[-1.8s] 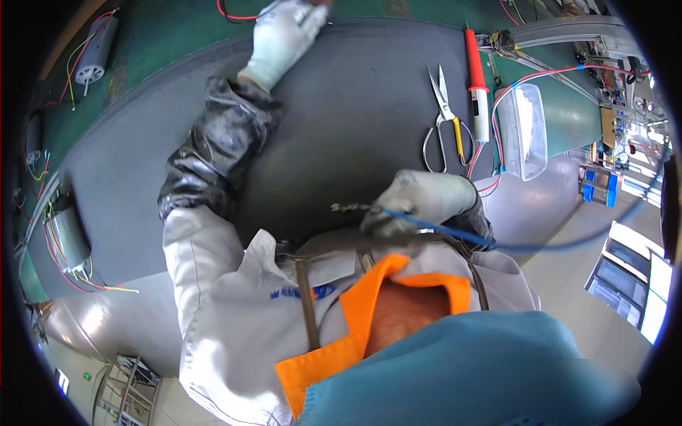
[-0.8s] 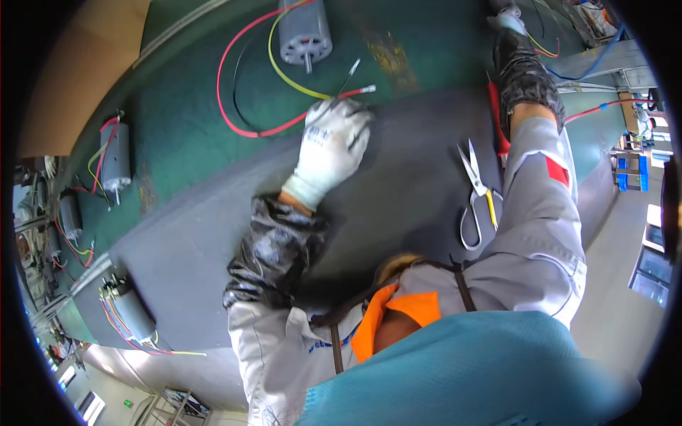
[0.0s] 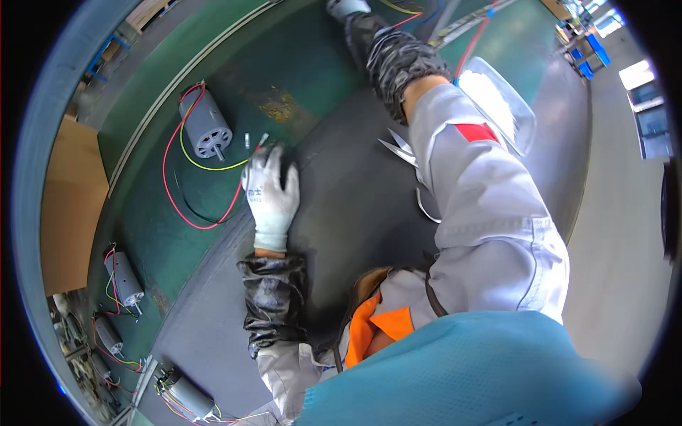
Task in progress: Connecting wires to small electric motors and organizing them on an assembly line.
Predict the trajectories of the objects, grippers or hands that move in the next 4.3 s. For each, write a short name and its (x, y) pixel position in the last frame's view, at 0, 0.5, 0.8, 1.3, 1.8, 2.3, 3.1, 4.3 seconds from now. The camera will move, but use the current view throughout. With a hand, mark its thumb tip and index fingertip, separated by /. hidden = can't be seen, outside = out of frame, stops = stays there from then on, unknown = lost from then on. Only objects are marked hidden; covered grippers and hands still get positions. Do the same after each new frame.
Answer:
gray motor with wires: (345, 85) (325, 223) (338, 261) (316, 281) (314, 273) (342, 280) (374, 269) (374, 271)
white cable tie: hidden hidden hidden hidden hidden hidden (415, 226) (350, 229)
left hand: (295, 160)/(288, 139) (300, 197)/(279, 173) (306, 250)/(284, 235) (279, 251)/(277, 267) (271, 251)/(269, 261) (302, 262)/(299, 264) (341, 252)/(343, 268) (344, 245)/(341, 237)
right hand: outside (365, 238)/(345, 207) (353, 215)/(340, 207) (351, 389)/(351, 380) (414, 178)/(407, 157) (466, 68)/(466, 62) (424, 178)/(403, 154) (361, 225)/(333, 204)

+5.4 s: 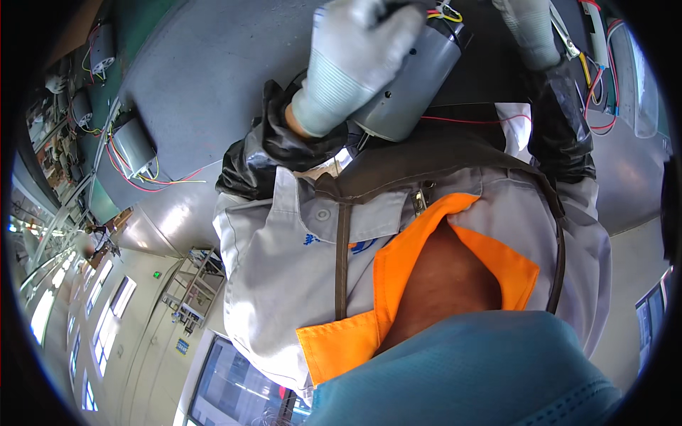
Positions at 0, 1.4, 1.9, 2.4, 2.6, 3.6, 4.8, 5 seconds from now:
scissors with yellow grip: (575, 53) (551, 68) (572, 93) (584, 70) (624, 71) stops
gray motor with wires: (412, 83) (438, 88) (441, 88) (456, 106) (459, 87) hidden hidden hidden
white cable tie: (442, 9) outside (495, 22) (509, 36) (488, 20) hidden hidden hidden
left hand: (419, 9)/outside (494, 11)/(499, 2) outside (288, 78)/(367, 36) (417, 128)/(415, 40) (412, 54)/(428, 53) outside outside
right hand: outside (560, 97)/(563, 58) (554, 105)/(550, 56) (555, 71)/(563, 34) (520, 81)/(520, 73) (547, 18)/outside (576, 40)/(597, 15) (567, 32)/(583, 4)

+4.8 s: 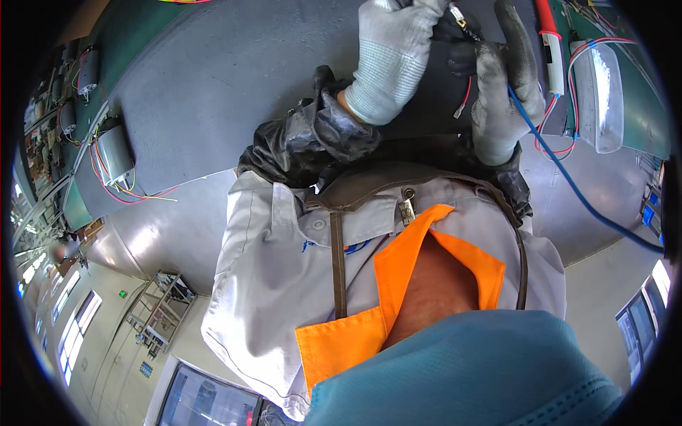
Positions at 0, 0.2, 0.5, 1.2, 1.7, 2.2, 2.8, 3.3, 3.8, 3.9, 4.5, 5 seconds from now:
blue test lead with clip: (546, 149) (537, 147) (540, 150) (536, 154) (533, 152) (528, 61) (543, 76) (539, 79) (597, 36) (606, 29) stops
red and white test probe: (551, 37) (551, 37) (551, 37) (551, 37) (551, 37) (553, 33) outside (564, 28) (570, 38) stops
left hand: outside/(446, 8) outside/(447, 6) outside/(446, 6) outside/(439, 10) outside/(444, 10) outside/(407, 2) outside (397, 1)/(423, 4) (419, 4)/(406, 17) (400, 42)/(407, 34) outside outside
right hand: (488, 54)/(512, 24) (475, 49)/(499, 17) (476, 52)/(501, 18) (478, 51)/(503, 22) (471, 55)/(497, 22) (528, 48)/(545, 22) outside (564, 50)/(568, 36) (578, 85)/(578, 78) (558, 85)/(558, 77) unknown

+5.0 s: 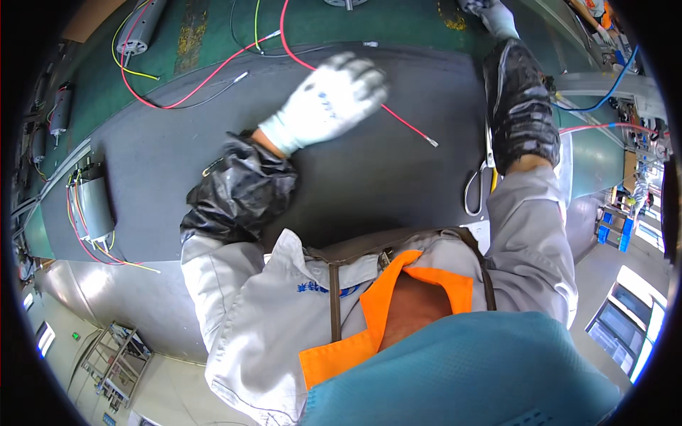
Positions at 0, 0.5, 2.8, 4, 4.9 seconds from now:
gray motor with wires: (476, 5) hidden (451, 230) (454, 238) (475, 242)
white cable tie: hidden hidden (467, 217) (457, 165) (470, 186)
left hand: (357, 106)/(379, 88) (284, 52)/(287, 36) (422, 175)/(379, 195) (430, 166)/(433, 158) (448, 185)/(459, 169)
right hand: (466, 3)/outside (428, 58)/(443, 35) (528, 187)/(515, 170) (474, 173)/(473, 142) (489, 165)/(487, 164)

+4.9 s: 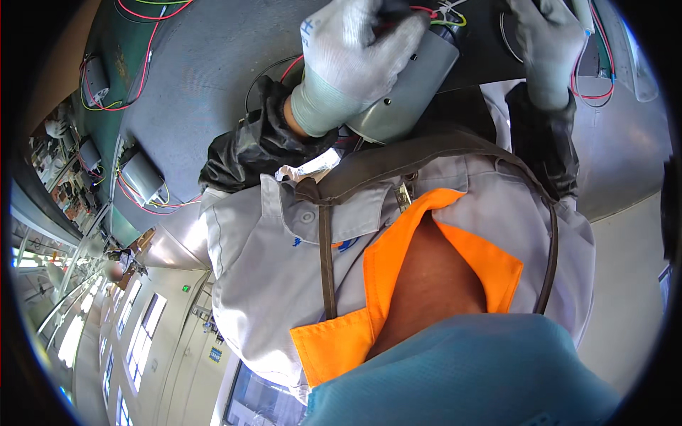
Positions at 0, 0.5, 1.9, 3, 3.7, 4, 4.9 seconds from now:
scissors with yellow grip: (514, 27) hidden (546, 39) outside stops
gray motor with wires: (410, 85) (404, 84) (424, 68) hidden hidden hidden hidden
white cable tie: (450, 9) outside hidden hidden hidden hidden hidden
left hand: (410, 14)/outside (413, 30)/(419, 11) unknown
right hand: outside outside (539, 58)/(526, 2) unknown

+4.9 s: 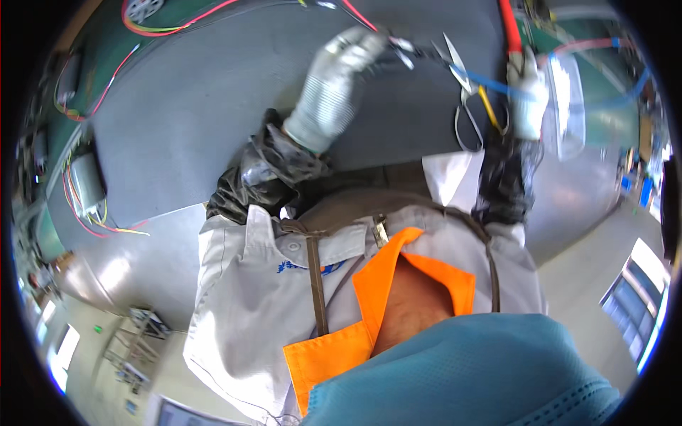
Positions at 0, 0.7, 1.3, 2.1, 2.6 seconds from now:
blue test lead with clip: (496, 85) (529, 111) (526, 171) hidden hidden
red and white test probe: (515, 48) outside (521, 52) stops
left hand: (368, 38)/(383, 36) (369, 44)/(388, 38) (372, 30)/(390, 51) (369, 50)/(353, 23) (383, 80)/(375, 66)
right hand: (507, 61)/(521, 45) (450, 19)/outside (421, 131)/(408, 105) (282, 86)/(270, 79) outside

